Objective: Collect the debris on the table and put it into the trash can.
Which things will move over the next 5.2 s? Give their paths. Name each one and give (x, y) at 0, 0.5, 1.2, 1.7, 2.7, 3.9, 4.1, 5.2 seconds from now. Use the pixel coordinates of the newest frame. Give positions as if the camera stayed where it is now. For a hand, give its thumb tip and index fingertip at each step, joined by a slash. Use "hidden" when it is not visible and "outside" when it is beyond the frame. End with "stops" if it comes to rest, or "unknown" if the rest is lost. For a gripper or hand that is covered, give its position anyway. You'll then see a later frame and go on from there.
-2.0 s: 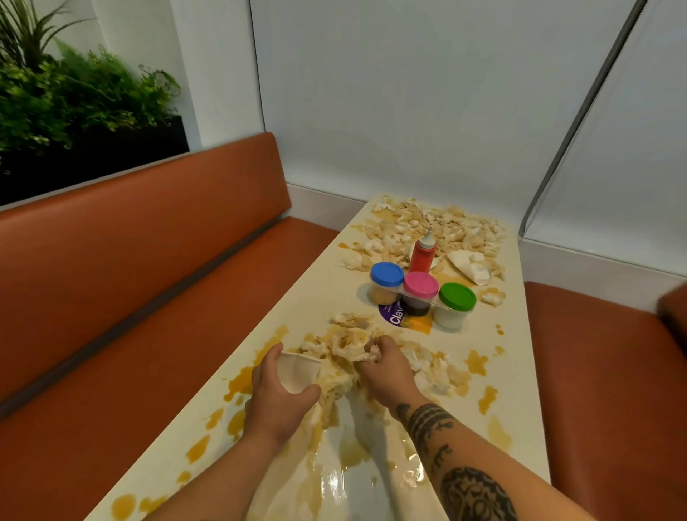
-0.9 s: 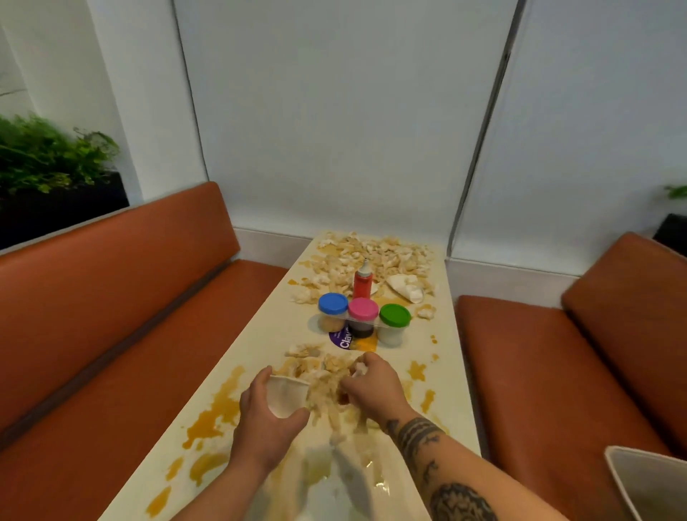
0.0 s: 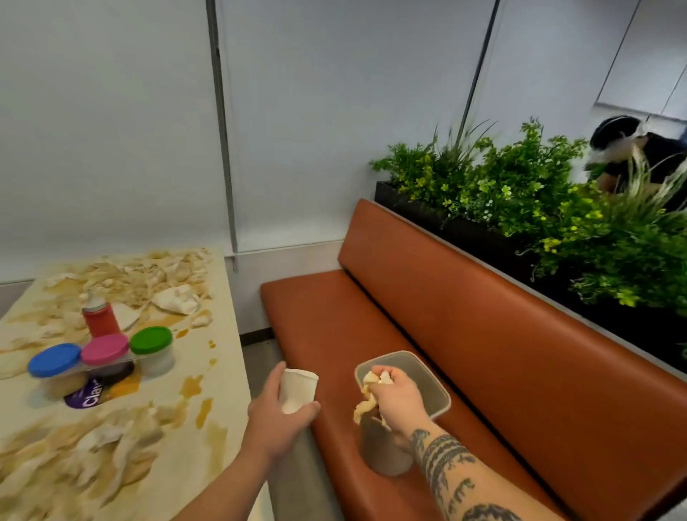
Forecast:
white paper cup: (297, 390) (383, 366) (386, 397) (386, 397) (386, 397) hidden hidden hidden
bunch of soiled tissues: (371, 394) (420, 367) (400, 405) hidden hidden hidden hidden hidden
wad of soiled tissues: hidden hidden hidden hidden hidden (38, 448) (58, 426) (107, 405)
left hand: (316, 407)/(285, 364) (398, 364)/(375, 345) (342, 367)/(345, 356) (178, 423)/(197, 409) outside (22, 435)/(20, 434) (39, 410)/(51, 420) (58, 405)/(64, 396)
right hand: (373, 388)/(366, 374) (419, 366)/(419, 351) (393, 352)/(389, 352) (268, 375)/(263, 368) (88, 491)/(76, 483) (45, 406)/(37, 415) (63, 389)/(50, 414) (107, 372)/(93, 393)

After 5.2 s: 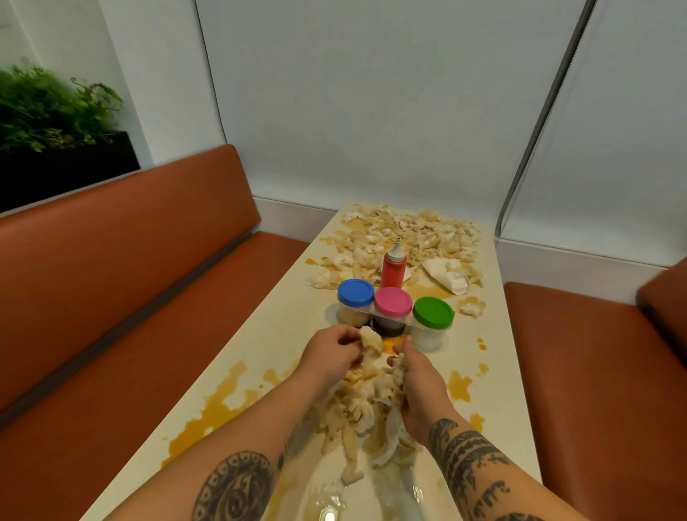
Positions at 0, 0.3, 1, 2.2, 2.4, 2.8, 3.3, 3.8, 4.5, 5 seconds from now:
wad of soiled tissues: (395, 371) (413, 386) (518, 394) (481, 387) (474, 392) (454, 398) (417, 418) (494, 373) outside outside
small crumpled tissue: hidden hidden hidden hidden hidden hidden (380, 403) (431, 387) outside outside
left hand: (360, 346)/(366, 341) (385, 361)/(389, 350) (399, 393)/(407, 384) (376, 360)/(387, 379) (362, 347)/(339, 359) (361, 363)/(376, 393) (369, 372)/(379, 385) (423, 376)/(432, 357) outside outside
right hand: (405, 337)/(384, 349) (411, 340)/(402, 363) (506, 357)/(504, 365) (466, 350)/(460, 365) (460, 353)/(453, 368) (446, 380)/(441, 382) (416, 423)/(410, 412) (486, 376)/(499, 375) outside outside

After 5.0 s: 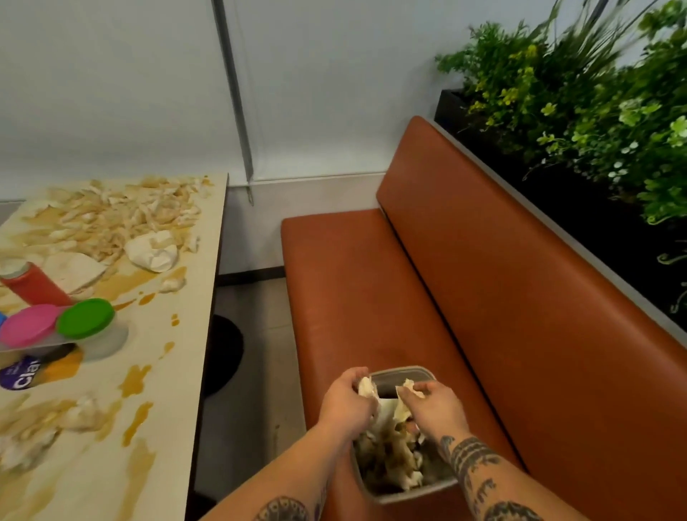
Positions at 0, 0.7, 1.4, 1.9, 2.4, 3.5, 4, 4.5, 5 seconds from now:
wad of soiled tissues: (407, 399) (400, 437) hidden hidden hidden hidden hidden hidden hidden
crumpled tissue wad: hidden hidden hidden (20, 429) (32, 444) outside outside (3, 428) outside
left hand: (373, 404)/(372, 374) (346, 387)/(356, 374) (116, 394)/(132, 372) outside outside outside outside outside outside
right hand: (400, 385)/(410, 389) (408, 399)/(407, 406) (175, 359)/(173, 362) (53, 425)/(55, 406) (76, 436)/(69, 439) outside (7, 393)/(8, 413) (26, 386)/(29, 405) (8, 405)/(17, 426)

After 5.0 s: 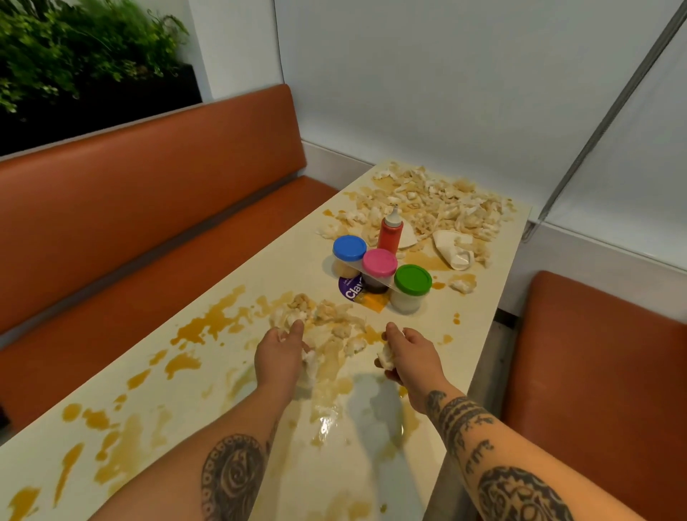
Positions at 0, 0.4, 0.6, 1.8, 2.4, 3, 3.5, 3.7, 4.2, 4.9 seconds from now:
crumpled tissue wad: (385, 356) (402, 370) (404, 372) (470, 337) outside outside outside hidden hidden hidden
soggy tissue strips: (304, 352) (309, 351) (305, 335) (398, 296) (643, 453) outside outside hidden hidden hidden
stained tissue scraps: hidden hidden hidden hidden hidden hidden hidden (406, 354) (375, 341) (347, 329)
crumpled tissue scraps: hidden hidden hidden hidden hidden hidden hidden (298, 318) (298, 318) (298, 341)
left hand: (296, 318)/(294, 344) (297, 314)/(312, 333) (309, 331)/(316, 344) (400, 287)/(404, 290) (652, 354)/(677, 389) outside outside (634, 432)/(639, 432) (373, 316)/(385, 314) (300, 343)/(286, 328)
right hand: (389, 324)/(380, 340) (392, 337)/(387, 343) (395, 330)/(390, 348) (470, 294)/(450, 306) outside outside outside outside (446, 304)/(442, 308) (349, 339)/(356, 327)

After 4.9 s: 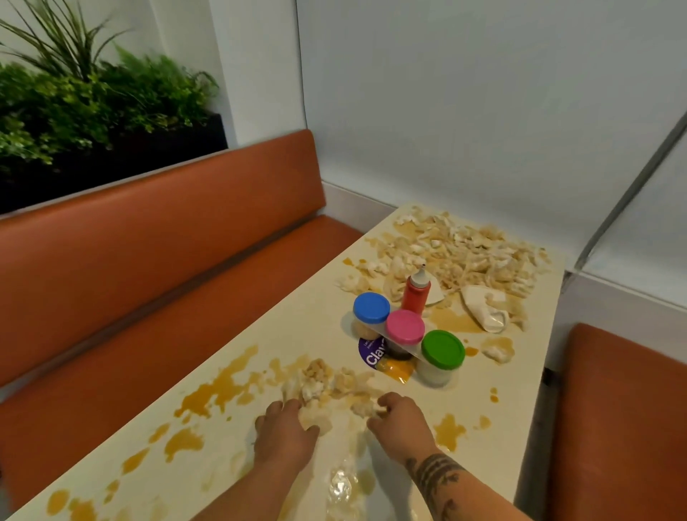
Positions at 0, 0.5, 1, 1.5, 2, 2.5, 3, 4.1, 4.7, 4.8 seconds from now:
stained tissue scraps: (368, 406) (361, 395) (352, 383) (347, 384) (342, 371) (358, 362) (360, 359) (463, 348) outside outside
crumpled tissue scraps: (312, 414) (315, 399) (310, 386) (311, 383) (312, 383) (313, 380) (316, 373) (371, 377) outside outside
left hand: (315, 421)/(300, 400) (309, 409)/(310, 398) (290, 388)/(292, 410) (294, 379)/(295, 381) (312, 387)/(298, 376) (296, 376)/(296, 388) (315, 363)/(295, 350) (379, 378)/(372, 385) outside outside
right hand: (370, 420)/(377, 402) (371, 407)/(363, 396) (355, 383)/(364, 399) (344, 390)/(355, 386) (337, 380)/(340, 366) (344, 360)/(351, 366) (361, 347)/(360, 343) (463, 350)/(455, 347) outside outside

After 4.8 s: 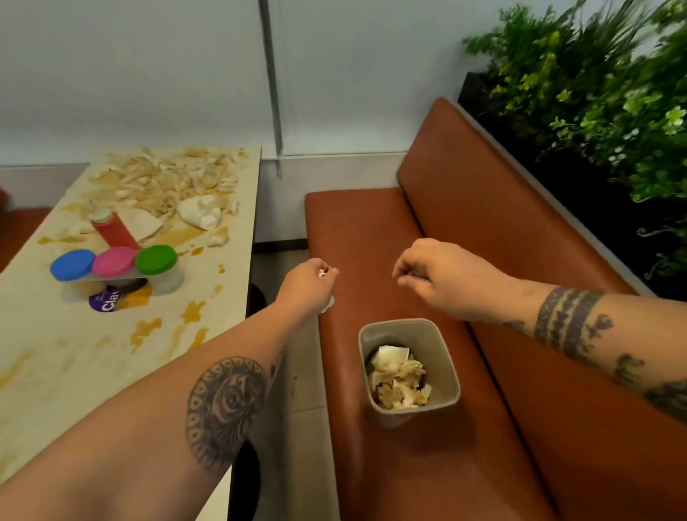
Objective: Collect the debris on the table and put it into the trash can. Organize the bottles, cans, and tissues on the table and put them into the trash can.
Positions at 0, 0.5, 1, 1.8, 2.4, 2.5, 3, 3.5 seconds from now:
stained tissue scraps: (316, 299) (467, 343) (407, 393) hidden hidden hidden hidden hidden
crumpled tissue scraps: (326, 295) (402, 341) (386, 390) hidden hidden hidden hidden hidden
left hand: (333, 265)/(331, 275) (392, 327)/(395, 319) (370, 363)/(379, 343) (242, 361)/(255, 352) (53, 152)/(67, 141) outside/(16, 104) outside (9, 86)/(20, 81)
right hand: (399, 280)/(394, 280) (467, 346)/(452, 328) (415, 376)/(424, 347) (330, 370)/(326, 357) (91, 159)/(88, 144) (31, 127)/(21, 115) (63, 188)/(66, 181) (172, 64)/(170, 54)

